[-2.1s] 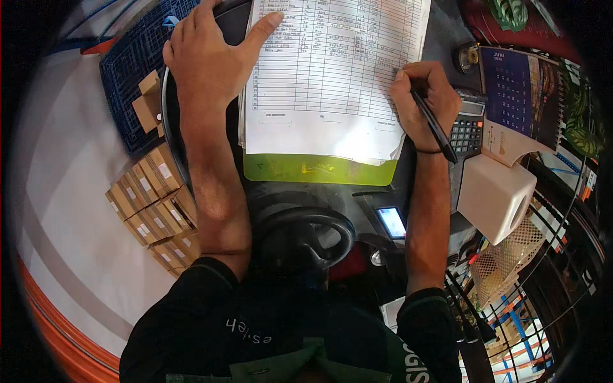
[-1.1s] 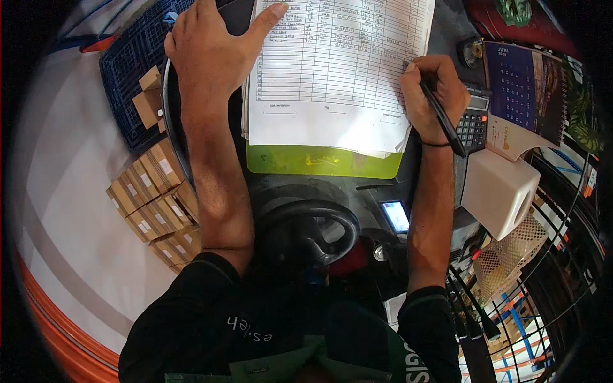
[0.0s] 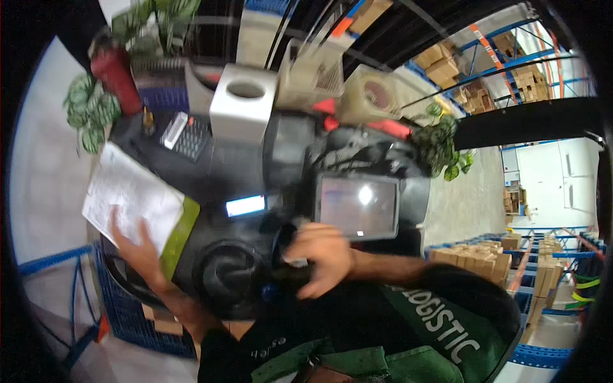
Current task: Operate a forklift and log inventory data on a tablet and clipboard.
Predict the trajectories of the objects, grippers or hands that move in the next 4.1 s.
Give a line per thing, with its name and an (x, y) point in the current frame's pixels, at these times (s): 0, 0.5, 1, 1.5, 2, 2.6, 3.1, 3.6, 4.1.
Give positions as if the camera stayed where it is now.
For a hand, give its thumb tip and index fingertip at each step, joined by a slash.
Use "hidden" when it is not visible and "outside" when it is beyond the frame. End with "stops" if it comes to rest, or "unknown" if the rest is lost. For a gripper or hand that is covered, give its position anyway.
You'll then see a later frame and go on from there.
long black control lever: hidden hidden (335, 195) (351, 220) (363, 209) (347, 215) (344, 224) (346, 229) (348, 228)
short black control lever: hidden hidden (416, 186) (403, 188) (406, 188) (404, 186) (401, 184) stops
left hand: (145, 217)/(121, 210) (360, 167)/(313, 121) (335, 185)/(314, 178) (337, 198)/(328, 186) (348, 200)/(333, 180) (335, 191)/(329, 183) (341, 193)/(325, 189) (343, 197)/(328, 189) (345, 197)/(332, 184)
right hand: (293, 283)/(291, 243) (381, 212)/(379, 199) (380, 188)/(382, 161) (372, 183)/(367, 167) (376, 177)/(375, 158) (374, 172)/(374, 157) stops

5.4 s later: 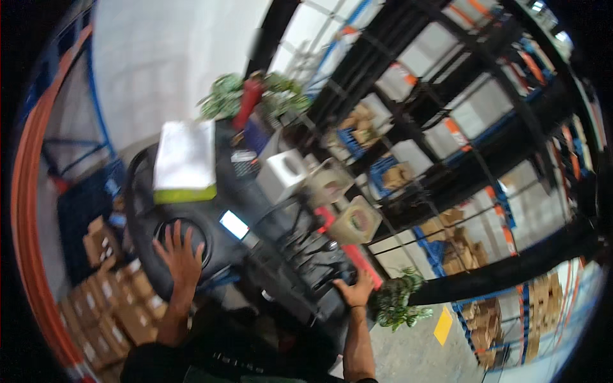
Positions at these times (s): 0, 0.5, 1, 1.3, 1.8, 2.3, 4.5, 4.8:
black steering wheel with knob: (182, 244) (180, 248) (176, 247) (181, 235) (179, 232) (176, 212) (171, 212) (181, 213)
left hand: (196, 246)/(184, 234) (206, 253)/(199, 257) (185, 218)/(175, 224) (224, 263)/(210, 261) (204, 267)/(189, 264) (218, 219)/(207, 218) (187, 195)/(180, 197) (180, 181)/(174, 187)
right hand: (331, 280)/(356, 264) (340, 273)/(359, 267) (343, 270)/(361, 265) (337, 270)/(355, 264) (326, 275)/(348, 272) (307, 282)/(341, 269) (303, 277)/(335, 273) (320, 266)/(347, 263)

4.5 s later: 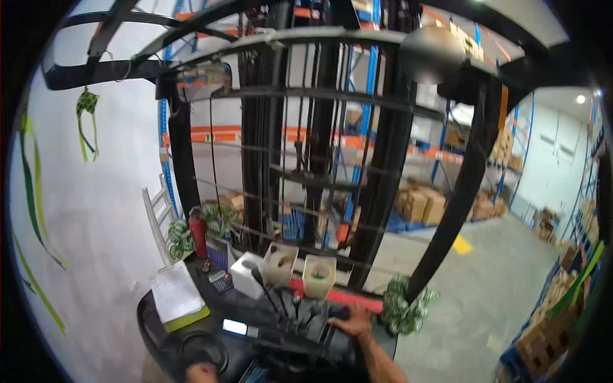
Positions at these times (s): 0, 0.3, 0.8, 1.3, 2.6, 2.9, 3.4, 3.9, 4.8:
black steering wheel with knob: (202, 354) (210, 350) (225, 355) (225, 352) (239, 355) stops
long black control lever: (258, 277) (258, 277) (258, 277) (258, 277) (290, 237) (285, 255) (287, 241) (285, 244) (288, 235)
short black control lever: (330, 297) (330, 297) (330, 297) (330, 297) (330, 297) (341, 264) (339, 256) stops
left hand: (200, 338)/(196, 343) (186, 331)/(185, 339) (207, 357)/(209, 372) (211, 362)/(215, 374) (300, 252)/(280, 244) (285, 260)/(282, 264) (285, 246)/(281, 249) (285, 246)/(282, 248) (291, 234)/(286, 239)
right hand: (328, 324)/(345, 305) (332, 309)/(347, 292) (331, 307)/(343, 291) (336, 299)/(345, 285) (350, 288)/(346, 274) (339, 273)/(331, 265) (334, 266)/(333, 258) (336, 264)/(335, 259) (340, 265)/(337, 260)

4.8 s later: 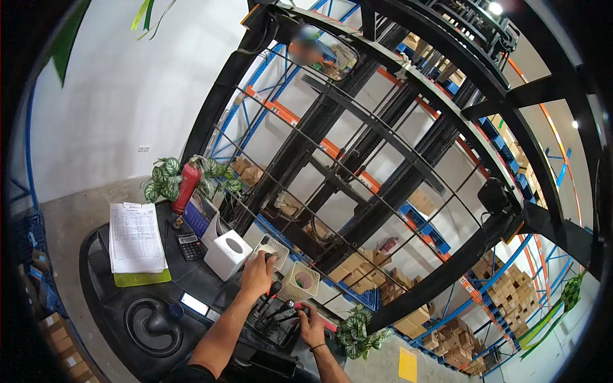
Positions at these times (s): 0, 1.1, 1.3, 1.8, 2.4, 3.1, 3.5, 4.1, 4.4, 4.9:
long black control lever: (268, 259) (254, 268) stops
left hand: (273, 258)/(267, 256) (180, 305)/(173, 295) (160, 289)/(156, 288) (185, 311)/(181, 311) (185, 335)/(181, 331) (174, 342)/(169, 345) (149, 333)/(147, 340) (181, 318)/(176, 323) (129, 315)/(128, 324) (191, 312)/(184, 315)
right hand: (300, 311)/(302, 304) (293, 309)/(296, 299) (289, 308)/(293, 300) (289, 307)/(293, 298) (287, 307)/(290, 300) (286, 330)/(302, 315) (286, 330)/(303, 317) (287, 327)/(303, 316) stops

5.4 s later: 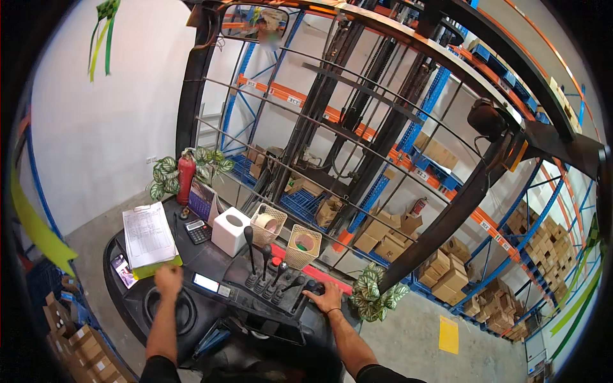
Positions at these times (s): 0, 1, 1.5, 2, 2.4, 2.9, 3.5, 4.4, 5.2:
black steering wheel with knob: (170, 310) (179, 311) (176, 305) (178, 304) (201, 338) stops
long black control lever: (249, 236) (249, 236) (249, 236) (249, 236) (247, 238) (254, 244) (265, 252) (255, 259) (256, 258)
left hand: (178, 267)/(175, 271) (200, 312)/(196, 317) (201, 313)/(196, 315) (214, 301)/(207, 300) (258, 249)/(245, 231) (261, 254)/(252, 240) (265, 275)/(268, 243) (264, 262)/(250, 255) (265, 262)/(250, 256)
right hand: (304, 293)/(321, 283) (301, 292)/(318, 282) (300, 292)/(317, 280) (299, 298)/(313, 279) (299, 295)/(314, 278) (299, 297)/(313, 279) (296, 294)/(310, 277) (283, 284)/(290, 277) (288, 280)/(291, 276)

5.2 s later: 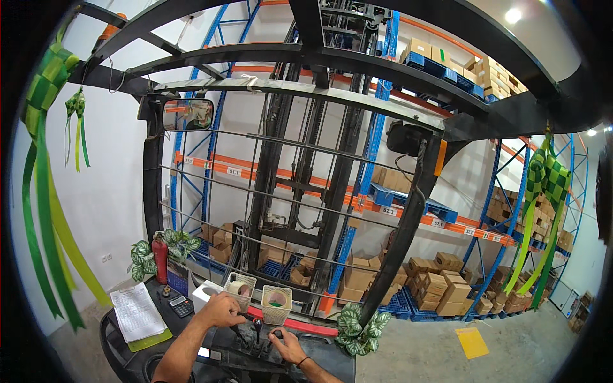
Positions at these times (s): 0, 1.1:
left hand: (243, 323)/(228, 319) (247, 323)/(240, 308)

